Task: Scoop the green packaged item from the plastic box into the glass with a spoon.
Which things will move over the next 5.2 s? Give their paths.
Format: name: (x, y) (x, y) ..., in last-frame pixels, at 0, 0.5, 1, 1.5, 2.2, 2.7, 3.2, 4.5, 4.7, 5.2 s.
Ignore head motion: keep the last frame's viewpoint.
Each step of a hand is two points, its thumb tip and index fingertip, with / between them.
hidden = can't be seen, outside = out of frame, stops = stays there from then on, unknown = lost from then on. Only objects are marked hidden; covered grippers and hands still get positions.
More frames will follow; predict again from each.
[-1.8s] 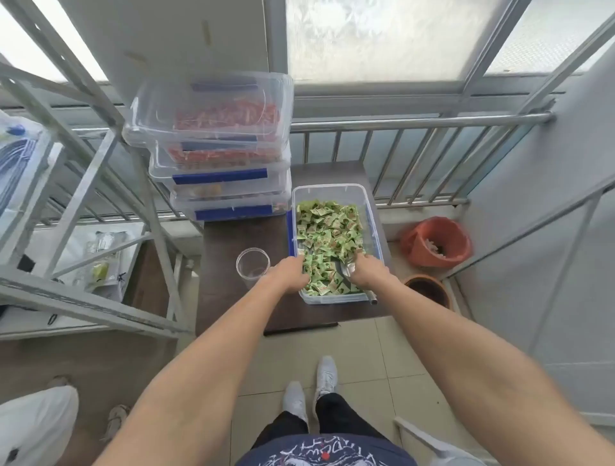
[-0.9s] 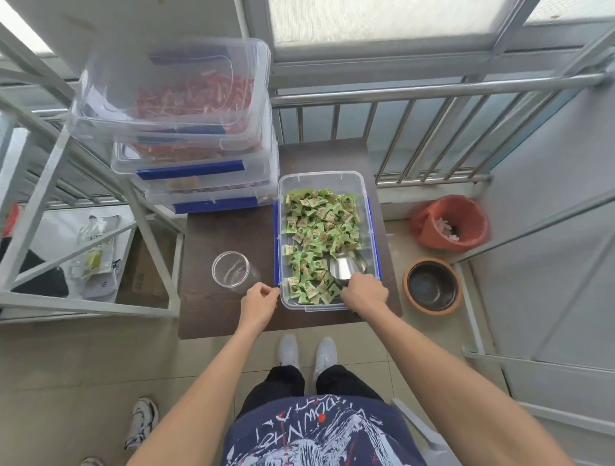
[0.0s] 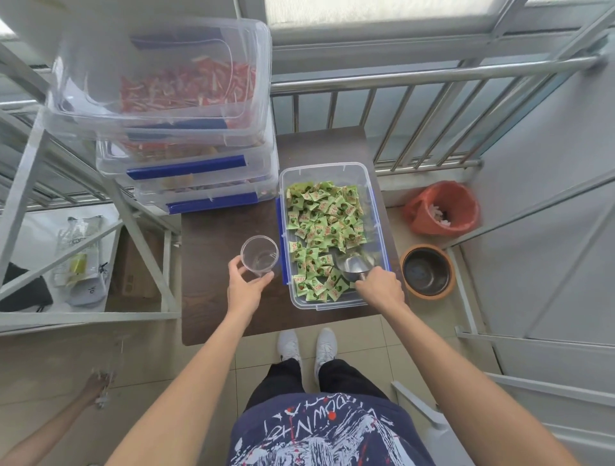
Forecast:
metal scoop: (355, 266) (355, 265) (345, 228) (341, 211) (330, 234) (299, 256) (280, 257) (347, 292) stops
left hand: (274, 273)/(245, 258) (296, 282)/(284, 279) (304, 284)/(288, 279) (302, 286)/(289, 279) (271, 287)/(243, 276) (275, 274)/(251, 245) (272, 276)/(251, 246) (297, 282)/(294, 286) stops
right hand: (363, 284)/(370, 287) (364, 281)/(370, 288) (349, 245)/(354, 255) (340, 228)/(348, 235) (335, 255)/(339, 268) (315, 274)/(326, 284) (300, 268)/(317, 273) (362, 282)/(367, 282) (359, 279)/(364, 282) (359, 278)/(367, 271)

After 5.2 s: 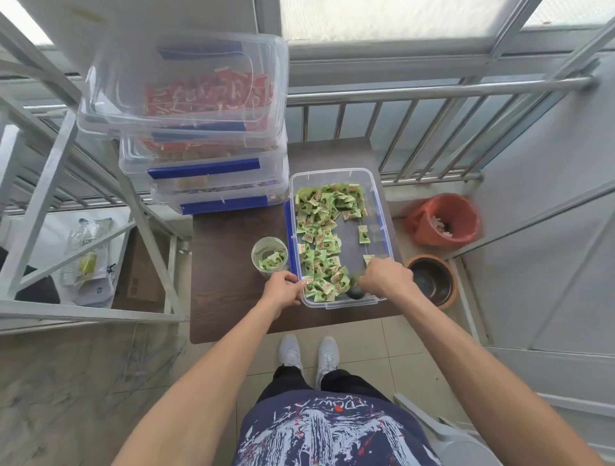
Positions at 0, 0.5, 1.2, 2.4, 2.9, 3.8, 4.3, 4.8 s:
metal scoop: (357, 288) (344, 281) (316, 230) (332, 230) (304, 252) (286, 250) (359, 270) (368, 288)
left hand: (306, 281)/(298, 283) (304, 283)/(297, 279) (304, 283)/(292, 270) (283, 278)/(256, 258) (286, 271)/(262, 242) (285, 273)/(262, 245) (296, 273)/(290, 293) (302, 271)/(299, 282)
right hand: (367, 277)/(374, 271) (361, 290)/(367, 289) (317, 242)/(324, 252) (339, 250)/(340, 259) (324, 259)/(339, 273) (304, 232)/(310, 229) (376, 261)/(378, 264) (375, 280)/(381, 273)

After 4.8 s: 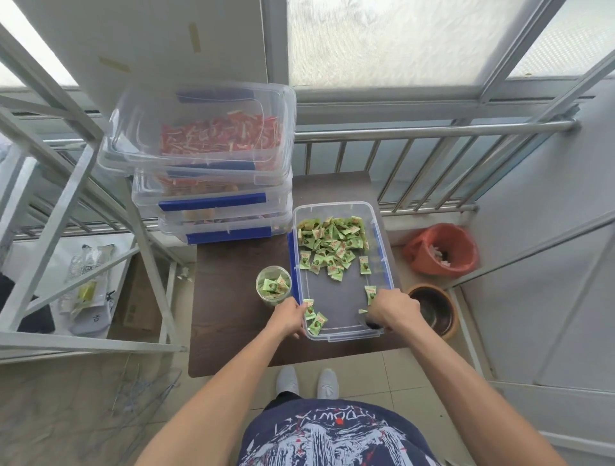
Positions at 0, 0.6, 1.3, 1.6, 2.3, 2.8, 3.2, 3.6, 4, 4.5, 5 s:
metal scoop: (371, 321) (368, 309) (374, 314) (370, 298) (354, 250) (364, 254) (331, 265) (296, 283) (284, 284) (341, 308) (328, 322)
left hand: (305, 302)/(301, 314) (305, 303)/(301, 314) (304, 304)/(300, 313) (304, 304)/(301, 313) (305, 304)/(297, 314) (306, 304)/(299, 313) (301, 308)/(284, 323) (288, 302)/(266, 278) (285, 300)/(263, 282) (292, 308)/(285, 329) (297, 311)/(302, 325)
right hand: (378, 313)/(383, 306) (384, 320)/(387, 318) (380, 313)/(386, 308) (378, 318)/(382, 316) (356, 260)/(358, 264) (366, 271)/(370, 281) (344, 280)/(353, 286) (313, 284)/(325, 287) (290, 283)/(299, 268) (357, 296)/(361, 291) (338, 315)/(343, 307)

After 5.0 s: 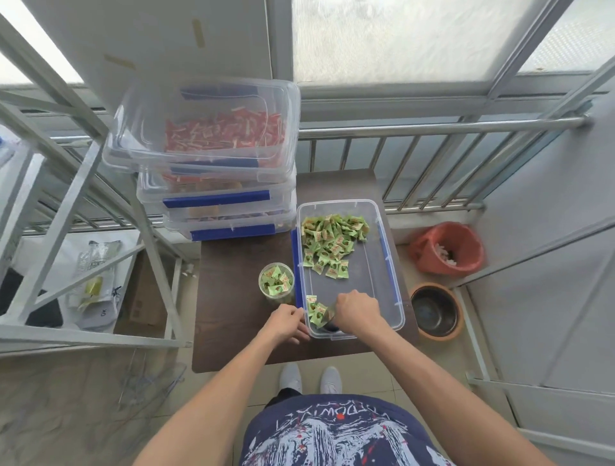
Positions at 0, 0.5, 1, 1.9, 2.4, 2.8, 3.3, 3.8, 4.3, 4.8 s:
metal scoop: (331, 320) (327, 288) (320, 248) (337, 253) (309, 280) (297, 278) (291, 261) (277, 281) (274, 281) (328, 282)
left hand: (300, 309)/(305, 323) (305, 298)/(305, 310) (309, 303)/(304, 312) (279, 313)/(270, 313) (291, 299)/(267, 276) (290, 300)/(267, 283) (289, 300)/(265, 285) (287, 299)/(265, 285) (290, 300)/(266, 285) (306, 299)/(303, 318)
right hand: (341, 314)/(346, 305) (337, 307)/(338, 315) (325, 261)/(328, 269) (348, 273)/(344, 283) (332, 285)/(340, 299) (317, 275)/(323, 274) (310, 256)/(315, 251) (297, 274)/(299, 272) (293, 274)/(297, 272) (352, 287)/(352, 301)

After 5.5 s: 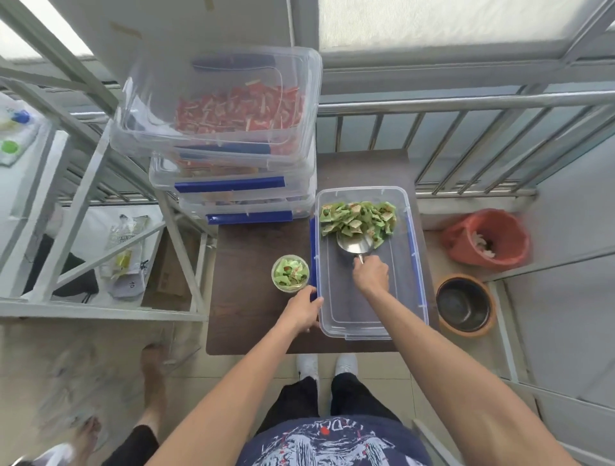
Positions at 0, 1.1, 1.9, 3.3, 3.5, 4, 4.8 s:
metal scoop: (355, 243) (351, 255) (339, 244) (339, 267) (319, 271) (307, 260) (356, 285)
left hand: (319, 297)/(315, 290) (326, 307)/(318, 304) (325, 305)/(317, 304) (298, 298)/(276, 268) (302, 294)/(287, 259) stops
right hand: (359, 259)/(361, 270) (357, 274)/(362, 281) (344, 263)/(352, 267) (357, 288)/(356, 298) (336, 282)/(346, 302) (318, 265)/(328, 266) (369, 298)/(373, 323)

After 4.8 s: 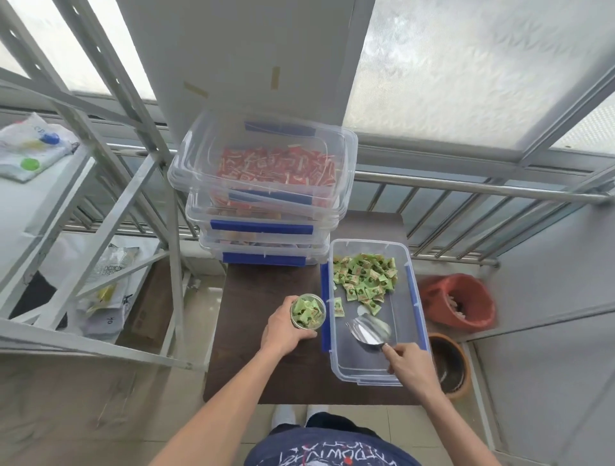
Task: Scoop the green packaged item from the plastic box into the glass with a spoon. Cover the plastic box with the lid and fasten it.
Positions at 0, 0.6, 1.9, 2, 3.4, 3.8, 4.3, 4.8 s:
metal scoop: (370, 331) (397, 335) (383, 329) stops
clear plastic box lid: (264, 159) (264, 159) (264, 159) (265, 158) (410, 293) (379, 315) (379, 308) (373, 308)
left hand: (319, 336)/(302, 302) (318, 335)/(301, 301) (176, 180)/(187, 187) (186, 162)/(187, 176) (378, 249)/(356, 210) (343, 284)/(330, 237) (354, 299)/(339, 264) (345, 301)/(337, 269)
right hand: (386, 344)/(389, 370) (402, 356)/(408, 354) (361, 185)/(349, 204) (343, 178)/(346, 204) (394, 372)/(399, 372) (365, 377)/(365, 390) (368, 365)/(367, 387) (408, 327)/(430, 314)

